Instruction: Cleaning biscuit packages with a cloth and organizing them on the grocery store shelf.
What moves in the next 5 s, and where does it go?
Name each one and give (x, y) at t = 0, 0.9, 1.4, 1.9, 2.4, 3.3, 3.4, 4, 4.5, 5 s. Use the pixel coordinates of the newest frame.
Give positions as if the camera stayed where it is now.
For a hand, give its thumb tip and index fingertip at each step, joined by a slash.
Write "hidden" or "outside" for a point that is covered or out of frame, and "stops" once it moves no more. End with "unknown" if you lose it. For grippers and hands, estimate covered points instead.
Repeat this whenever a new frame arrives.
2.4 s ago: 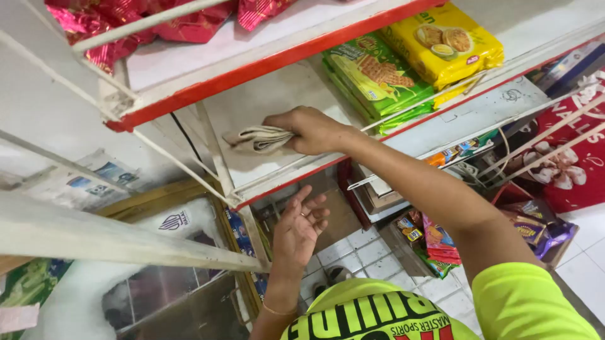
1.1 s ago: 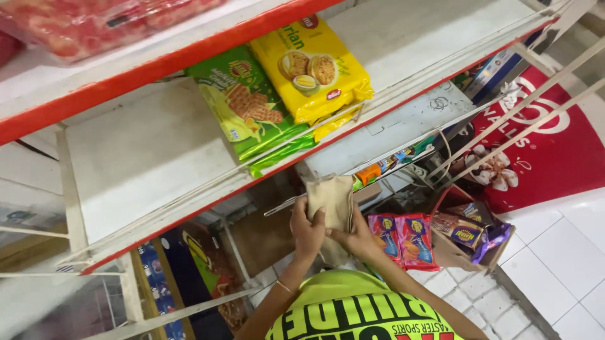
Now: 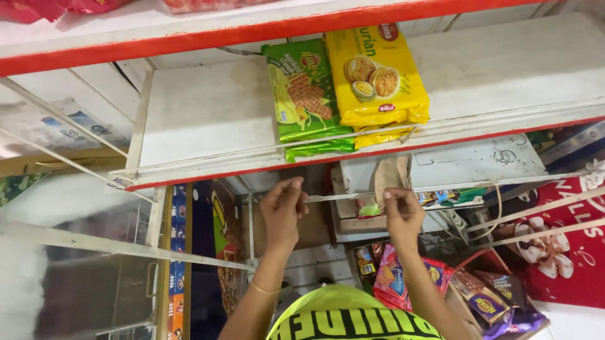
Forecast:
stack of green biscuit packs: (304, 96) (283, 104) (274, 107) (271, 109) (245, 117) (165, 126) (163, 129) (152, 129) stops
yellow durian biscuit pack: (375, 74) (375, 74) (375, 74) (375, 74) (375, 74) (375, 74) (375, 74) (375, 74) (375, 74) (368, 86)
stack of yellow durian biscuit packs: (380, 135) (380, 135) (380, 135) (380, 135) (380, 135) (380, 135) (380, 135) (380, 135) (379, 145) (367, 145)
left hand: (297, 184)/(300, 180) (273, 159)/(274, 162) (263, 163)/(265, 171) (259, 161)/(259, 160) (232, 173)/(240, 175) (165, 184)/(166, 194) (162, 185)/(163, 196) (233, 187)/(238, 188) (353, 164)/(357, 158) (346, 154)/(349, 162)
right hand: (388, 195)/(386, 194) (320, 172)/(330, 148) (305, 155)/(305, 157) (306, 160)/(309, 162) (284, 166)/(287, 167) (174, 180)/(177, 184) (174, 181)/(179, 185) (260, 196)/(256, 188) (385, 183)/(386, 176) (404, 180)/(404, 175)

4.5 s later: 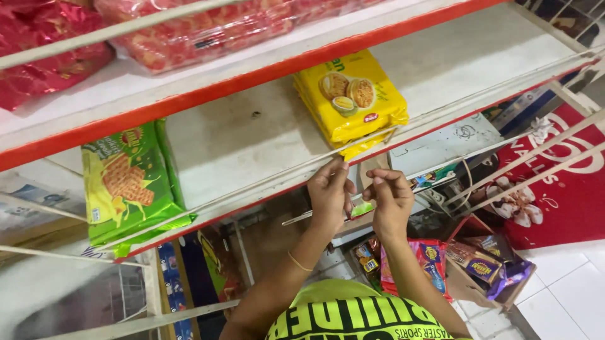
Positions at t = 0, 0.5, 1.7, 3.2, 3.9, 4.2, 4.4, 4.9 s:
yellow durian biscuit pack: (354, 94) (343, 93) (242, 121) (167, 159) (193, 148) (177, 157) (138, 174) (100, 180)
stack of yellow durian biscuit packs: (363, 144) (353, 145) (262, 174) (168, 220) (185, 210) (141, 172) stops
left hand: (344, 167)/(345, 161) (333, 159)/(338, 166) (252, 192)/(260, 198) (174, 235)/(128, 220) (198, 213)/(166, 195) (186, 221)/(154, 205) (157, 236)/(110, 228) (118, 239)/(60, 242)
right hand: (378, 177)/(377, 171) (394, 171)/(393, 166) (299, 162)/(297, 134) (241, 197)/(234, 176) (256, 169)/(258, 142) (227, 192)/(218, 175) (198, 216)/(185, 189) (156, 241)/(139, 193)

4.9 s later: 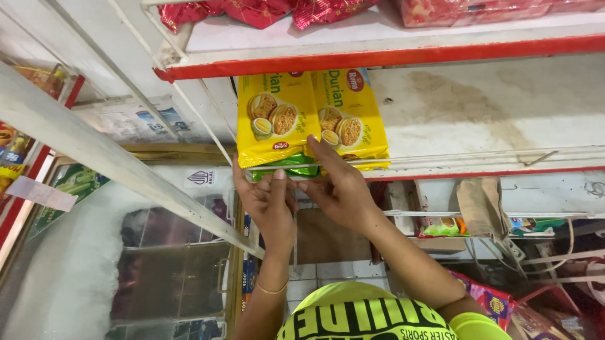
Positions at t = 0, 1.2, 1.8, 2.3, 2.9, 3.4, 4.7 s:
beige cloth: (483, 206) (483, 206) (483, 206) (483, 206) (483, 206) (483, 206) (432, 288)
stack of yellow durian biscuit packs: (348, 118) (360, 119) (360, 123) (359, 121) (350, 120) (335, 137) (335, 137)
left hand: (277, 172)/(231, 158) (350, 188)/(352, 180) (341, 184)/(348, 181) (336, 181)/(339, 180) (332, 178)/(335, 174) (351, 186)/(353, 184) (469, 251)/(449, 259)
right hand: (304, 185)/(310, 139) (400, 149)/(411, 157) (409, 157)/(414, 162) (402, 175)/(415, 161) (373, 191)/(402, 157) (460, 214)/(464, 215) (406, 307)/(424, 277)

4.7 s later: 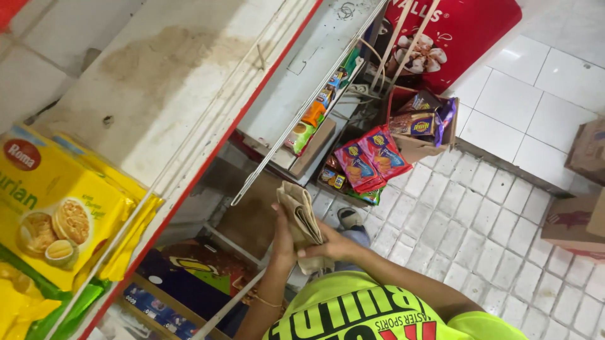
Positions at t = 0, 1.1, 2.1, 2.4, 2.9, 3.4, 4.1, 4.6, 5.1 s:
beige cloth: (302, 222) (379, 164) (415, 166) (422, 154) (385, 141) (441, 125) (399, 154) (391, 143) (386, 173)
pink strawberry biscuit pack: (357, 165) (357, 165) (382, 163) (389, 164) (372, 146) (393, 158) (395, 175) (405, 186) (372, 184)
left hand: (274, 192)/(287, 194) (397, 197)/(395, 205) (370, 151)/(366, 155) (378, 152)/(371, 148) (373, 132)/(360, 129) (366, 160)/(358, 151) (388, 154)/(393, 146) (375, 161)/(388, 141) (352, 173)/(366, 149)
right hand: (302, 257)/(292, 221) (386, 174)/(385, 167) (419, 171)/(416, 166) (425, 164)/(423, 155) (412, 172)/(405, 134) (454, 137)/(446, 129) (414, 178)/(409, 147) (417, 166)/(415, 140) (415, 201)/(407, 178)

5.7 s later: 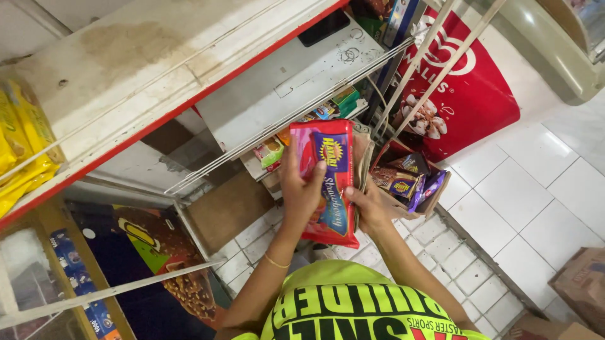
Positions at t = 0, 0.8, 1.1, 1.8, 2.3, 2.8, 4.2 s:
beige cloth: (362, 161) (330, 183) (272, 184) (295, 182) (236, 218) (238, 253) (197, 293)
pink strawberry biscuit pack: (326, 181) (265, 172) (192, 179) (108, 183) (144, 157) (153, 163) (135, 275)
left hand: (327, 160)/(294, 131) (255, 196)/(255, 180) (187, 213)/(184, 192) (112, 211)/(99, 194) (138, 181)/(130, 165) (117, 181)/(136, 167) (106, 307)/(118, 261)
right hand: (344, 189)/(348, 168) (337, 216)/(333, 193) (279, 208)/(280, 195) (252, 208)/(263, 202) (220, 222)/(226, 205) (241, 228)/(245, 206) (194, 304)/(184, 287)

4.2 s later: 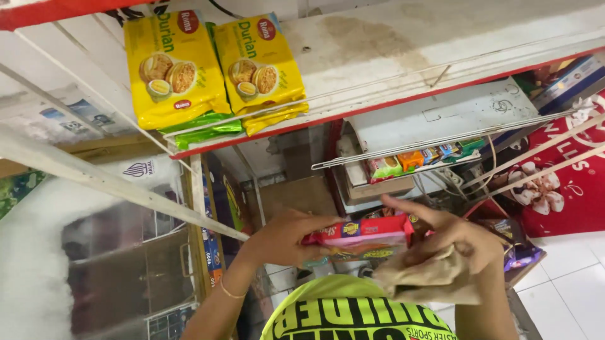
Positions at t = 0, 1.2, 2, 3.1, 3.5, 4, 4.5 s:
beige cloth: (430, 277) (347, 207) (360, 149) (356, 155) (350, 141) (359, 136) (338, 118)
pink strawberry biscuit pack: (359, 238) (300, 160) (328, 180) (280, 119) (273, 102) (272, 83) (261, 68)
left hand: (321, 256)/(341, 220) (304, 207)/(285, 172) (326, 211)/(316, 183) (252, 163)/(246, 149) (286, 163)/(278, 153) (275, 137)/(269, 128) (264, 120)/(261, 117)
right hand: (425, 285)/(410, 267) (344, 220)/(348, 209) (363, 175)/(371, 162) (352, 178)/(356, 160) (345, 162)/(345, 149) (365, 151)/(346, 145) (338, 136)/(334, 127)

